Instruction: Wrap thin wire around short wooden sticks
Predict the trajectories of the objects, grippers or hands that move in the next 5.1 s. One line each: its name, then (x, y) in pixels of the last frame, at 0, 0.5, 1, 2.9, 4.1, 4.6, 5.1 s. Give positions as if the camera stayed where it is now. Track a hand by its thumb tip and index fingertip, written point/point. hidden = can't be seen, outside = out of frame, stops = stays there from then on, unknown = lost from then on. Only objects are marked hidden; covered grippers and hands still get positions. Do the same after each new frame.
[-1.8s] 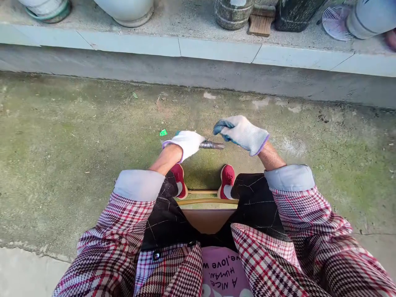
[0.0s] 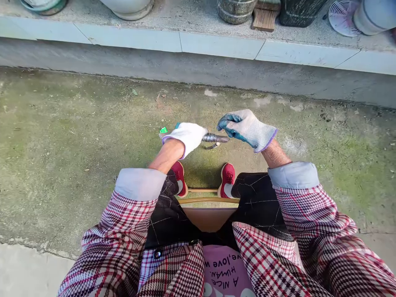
thick wooden stick wrapped with wire: (199, 137) (195, 129) (196, 126) (227, 101) (185, 173) (186, 181) (185, 183)
thin short stick spool of wire: (212, 146) (222, 146) hidden (228, 133) (248, 107) (256, 113) (241, 160)
left hand: (200, 141)/(200, 141) (200, 133)/(199, 133) (199, 129)/(200, 128) (227, 146)/(231, 125) (204, 157)/(204, 144) (196, 162)/(196, 152) (189, 163)/(193, 148)
right hand: (223, 128)/(219, 131) (216, 134)/(212, 136) (215, 141)/(210, 142) (246, 87)/(230, 95) (245, 111)/(248, 110) (252, 110)/(258, 108) (260, 107)/(264, 103)

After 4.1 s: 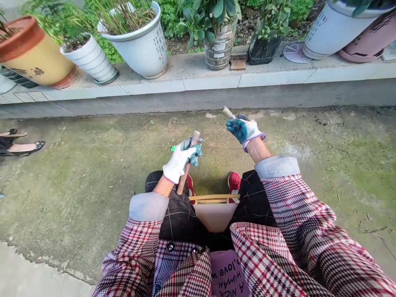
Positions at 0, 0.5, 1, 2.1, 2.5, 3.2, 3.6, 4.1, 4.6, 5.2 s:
thick wooden stick wrapped with wire: (187, 163) (188, 167) (187, 169) (190, 175) (197, 173) (191, 163) (189, 156) (195, 162) (190, 162) (187, 161)
thin short stick spool of wire: (232, 116) (239, 119) (235, 157) (223, 156) (220, 155) (219, 162) (218, 167) (210, 173) (218, 176) (222, 180)
left hand: (200, 149)/(201, 142) (194, 151)/(194, 147) (189, 152)/(191, 144) (202, 169)/(201, 153) (204, 178)/(205, 175) (201, 166)/(199, 165) (200, 157)/(198, 154) (199, 165)/(202, 162) (196, 163)/(197, 162) (193, 159)/(194, 157)
right hand: (229, 119)/(233, 118) (233, 117)/(239, 115) (239, 114)/(241, 111) (212, 165)/(204, 164) (213, 169)/(211, 170) (211, 161)/(210, 162) (208, 161)/(204, 162) (213, 156)/(211, 157) (210, 162)/(209, 166) (204, 171)/(202, 172)

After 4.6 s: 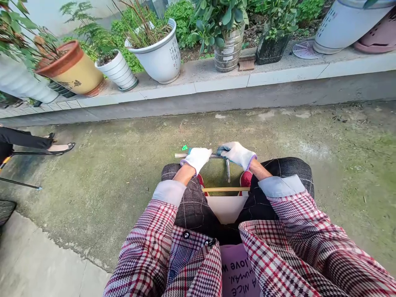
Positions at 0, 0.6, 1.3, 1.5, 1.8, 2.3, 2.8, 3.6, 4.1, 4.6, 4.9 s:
thick wooden stick wrapped with wire: (200, 156) (198, 155) (204, 151) (201, 155) (209, 142) (202, 133) (205, 135) (208, 134) (206, 131) (210, 138) (198, 139)
thin short stick spool of wire: (228, 170) (231, 174) (224, 172) (228, 170) (230, 158) (222, 151) (218, 148) (234, 138) (221, 148) (223, 151) (224, 154)
left hand: (206, 157)/(207, 157) (203, 153)/(204, 152) (208, 152)/(209, 150) (206, 152)/(207, 151) (215, 145)/(215, 144) (210, 134)/(210, 135) (213, 133)/(215, 129) (216, 136)/(218, 138) (215, 133)/(219, 135) (217, 138)/(223, 143) (204, 141)/(204, 143)
right hand: (220, 155)/(219, 159) (214, 163)/(212, 165) (213, 160)/(213, 161) (216, 157)/(215, 160) (223, 134)/(221, 137) (216, 137)/(215, 139) (217, 136)/(218, 140) (224, 122)/(223, 125) (224, 118)/(221, 122) unknown

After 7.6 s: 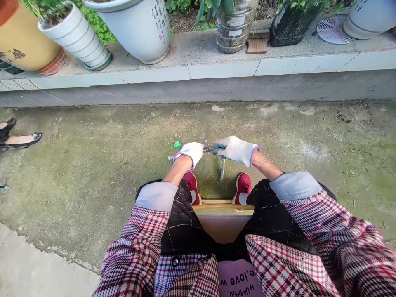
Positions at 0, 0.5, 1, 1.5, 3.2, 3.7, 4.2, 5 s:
thick wooden stick wrapped with wire: (197, 153) (197, 139) (206, 143) (207, 153) (202, 153) (200, 147) (200, 138) (211, 148)
thin short stick spool of wire: (223, 168) (219, 166) (218, 163) (215, 161) (218, 155) (218, 155) (217, 155) (223, 150)
left hand: (200, 152)/(202, 153) (204, 143)/(205, 143) (212, 150)/(212, 149) (210, 157)/(210, 156) (208, 157)/(207, 156) (207, 151)/(207, 151) (207, 144)/(209, 143) (212, 150)/(216, 148)
right hand: (218, 151)/(217, 155) (218, 149)/(212, 153) (223, 138)/(220, 140) (227, 136)/(223, 139) (222, 145)/(219, 148) (216, 149)/(215, 152) (216, 146)/(216, 150) (230, 134)/(226, 136)

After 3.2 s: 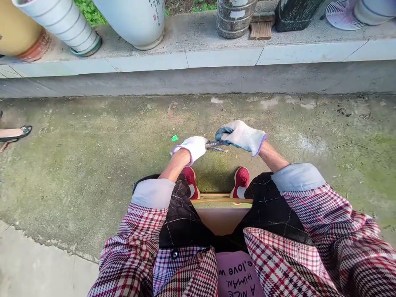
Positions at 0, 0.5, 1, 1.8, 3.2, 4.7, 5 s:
thick wooden stick wrapped with wire: (200, 147) (199, 141) (199, 132) (210, 141) (199, 129) (200, 141) (208, 135)
thin short stick spool of wire: (218, 149) (217, 149) (216, 148) (222, 144) (227, 151) hidden (234, 149)
left hand: (207, 151)/(206, 150) (206, 145)/(206, 144) (206, 138)/(208, 137) (212, 143)/(215, 141) (205, 135)/(207, 133) (202, 143)/(205, 143) (210, 137)/(214, 133)
right hand: (222, 138)/(219, 142) (215, 143)/(214, 146) (216, 140)/(215, 144) (231, 127)/(226, 129) (218, 136)/(214, 139) (220, 143)/(219, 145) (225, 127)/(222, 128)

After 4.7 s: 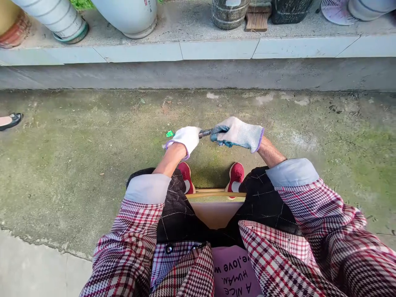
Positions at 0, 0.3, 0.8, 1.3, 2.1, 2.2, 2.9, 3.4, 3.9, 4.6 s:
thick wooden stick wrapped with wire: (195, 136) (203, 130) (204, 134) (202, 135) (204, 135) (203, 133) (200, 129) (204, 137) (196, 142) (197, 137)
thin short stick spool of wire: hidden (229, 144) (235, 144) (235, 139) (229, 158) (230, 159) (231, 154) (231, 161) (227, 158) (231, 158)
left hand: (197, 137)/(199, 138) (205, 131)/(209, 128) (205, 135)/(209, 132) (199, 137)/(203, 135) (204, 138)/(208, 135) (206, 135)/(209, 131) (204, 132)/(207, 128) (205, 139)/(209, 136) (199, 143)/(202, 141) (198, 139)/(203, 137)
right hand: (215, 137)/(213, 139) (220, 120)/(217, 122) (222, 121)/(219, 124) (219, 127)/(217, 130) (224, 120)/(220, 123) (222, 120)/(219, 122) (217, 125)/(214, 127) (222, 122)/(219, 124) (215, 131)/(213, 134) (219, 127)/(216, 130)

